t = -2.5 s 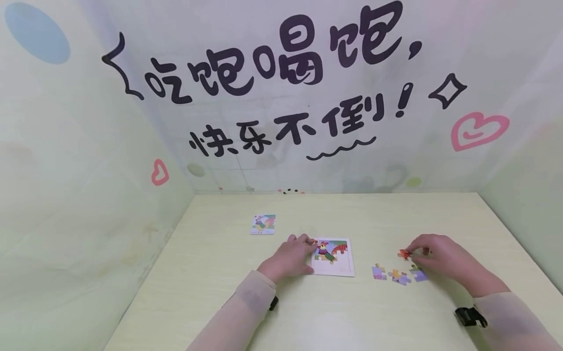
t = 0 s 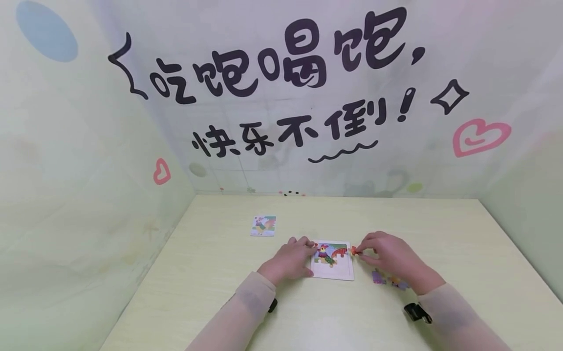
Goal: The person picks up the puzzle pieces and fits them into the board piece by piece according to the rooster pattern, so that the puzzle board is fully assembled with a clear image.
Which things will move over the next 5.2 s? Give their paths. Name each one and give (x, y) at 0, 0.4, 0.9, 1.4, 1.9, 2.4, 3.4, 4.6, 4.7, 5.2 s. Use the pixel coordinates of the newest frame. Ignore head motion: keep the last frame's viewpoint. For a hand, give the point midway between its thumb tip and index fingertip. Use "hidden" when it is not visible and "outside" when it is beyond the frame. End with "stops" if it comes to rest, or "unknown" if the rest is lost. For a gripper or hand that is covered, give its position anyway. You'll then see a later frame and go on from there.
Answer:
red-orange puzzle piece: (354, 251) (348, 253) (343, 256) stops
right hand: (362, 259) (357, 260) (351, 263) (348, 264) (347, 264) (348, 264) (347, 265) (373, 263) (374, 264) (380, 271)

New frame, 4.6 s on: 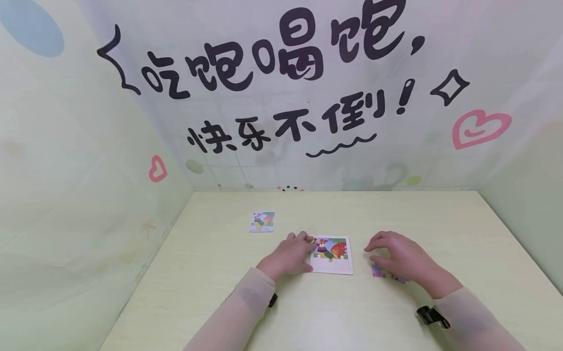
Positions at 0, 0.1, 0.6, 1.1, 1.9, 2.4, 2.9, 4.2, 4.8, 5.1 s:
purple corner puzzle piece: (377, 271) (377, 271) (377, 271) (378, 270) (377, 269) (373, 264) (360, 261) (329, 263) (323, 262) (321, 263)
right hand: (372, 259) (373, 259) (379, 266) (380, 275) (379, 274) (373, 271) (363, 266) (332, 267) (324, 267) (325, 267)

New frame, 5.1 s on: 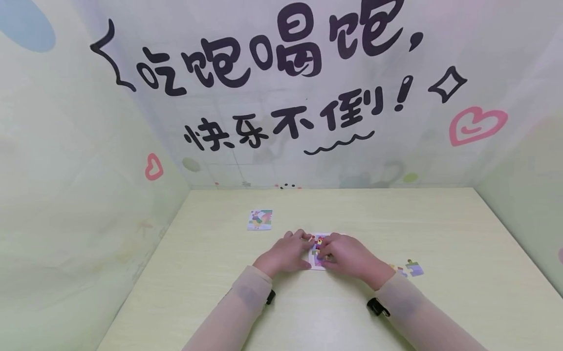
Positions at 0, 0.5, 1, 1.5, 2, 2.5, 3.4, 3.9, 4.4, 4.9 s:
right hand: (323, 264) (321, 265) (322, 266) (337, 264) (359, 263) (377, 262) (395, 263) (395, 270) (398, 274) (400, 276)

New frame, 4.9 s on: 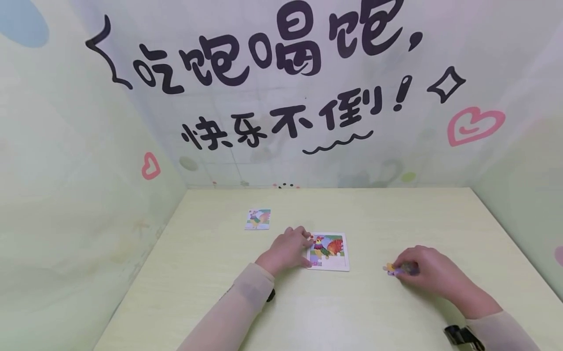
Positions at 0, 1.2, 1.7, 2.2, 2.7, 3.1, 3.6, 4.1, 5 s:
yellow and lavender puzzle piece: (392, 269) (375, 261) (362, 260) (356, 257) (344, 255) (336, 256) (328, 259) stops
right hand: (398, 275) (381, 269) (369, 266) (360, 262) (348, 259) (339, 259) (332, 264) stops

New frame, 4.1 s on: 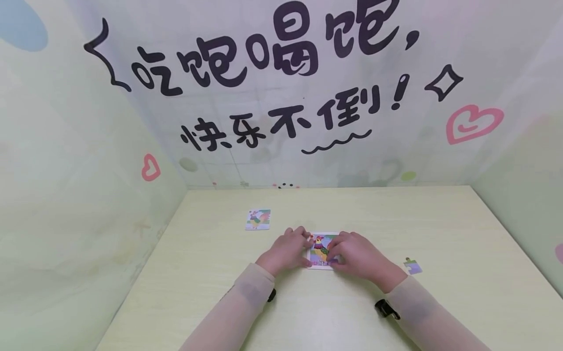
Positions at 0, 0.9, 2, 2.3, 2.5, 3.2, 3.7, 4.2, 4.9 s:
blue and green corner puzzle piece: (413, 266) (413, 266) (413, 266) (413, 266) (413, 266) (413, 266) (414, 268) (414, 270) (402, 262)
right hand: (332, 266) (333, 265) (375, 260) (384, 259) (390, 259) (408, 267) (413, 271) (418, 273) (407, 267)

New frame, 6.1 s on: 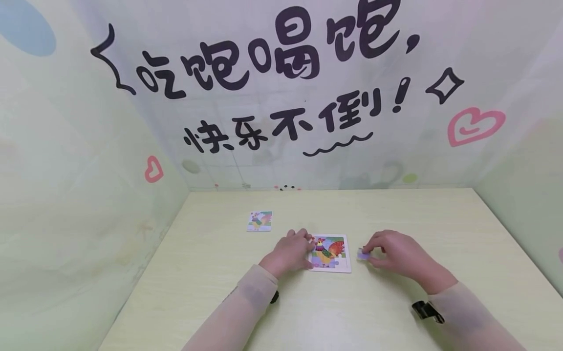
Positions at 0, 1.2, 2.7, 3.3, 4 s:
blue and green corner puzzle piece: (363, 255) (342, 260) stops
right hand: (369, 259) (349, 264) (346, 269) (346, 269) (343, 264)

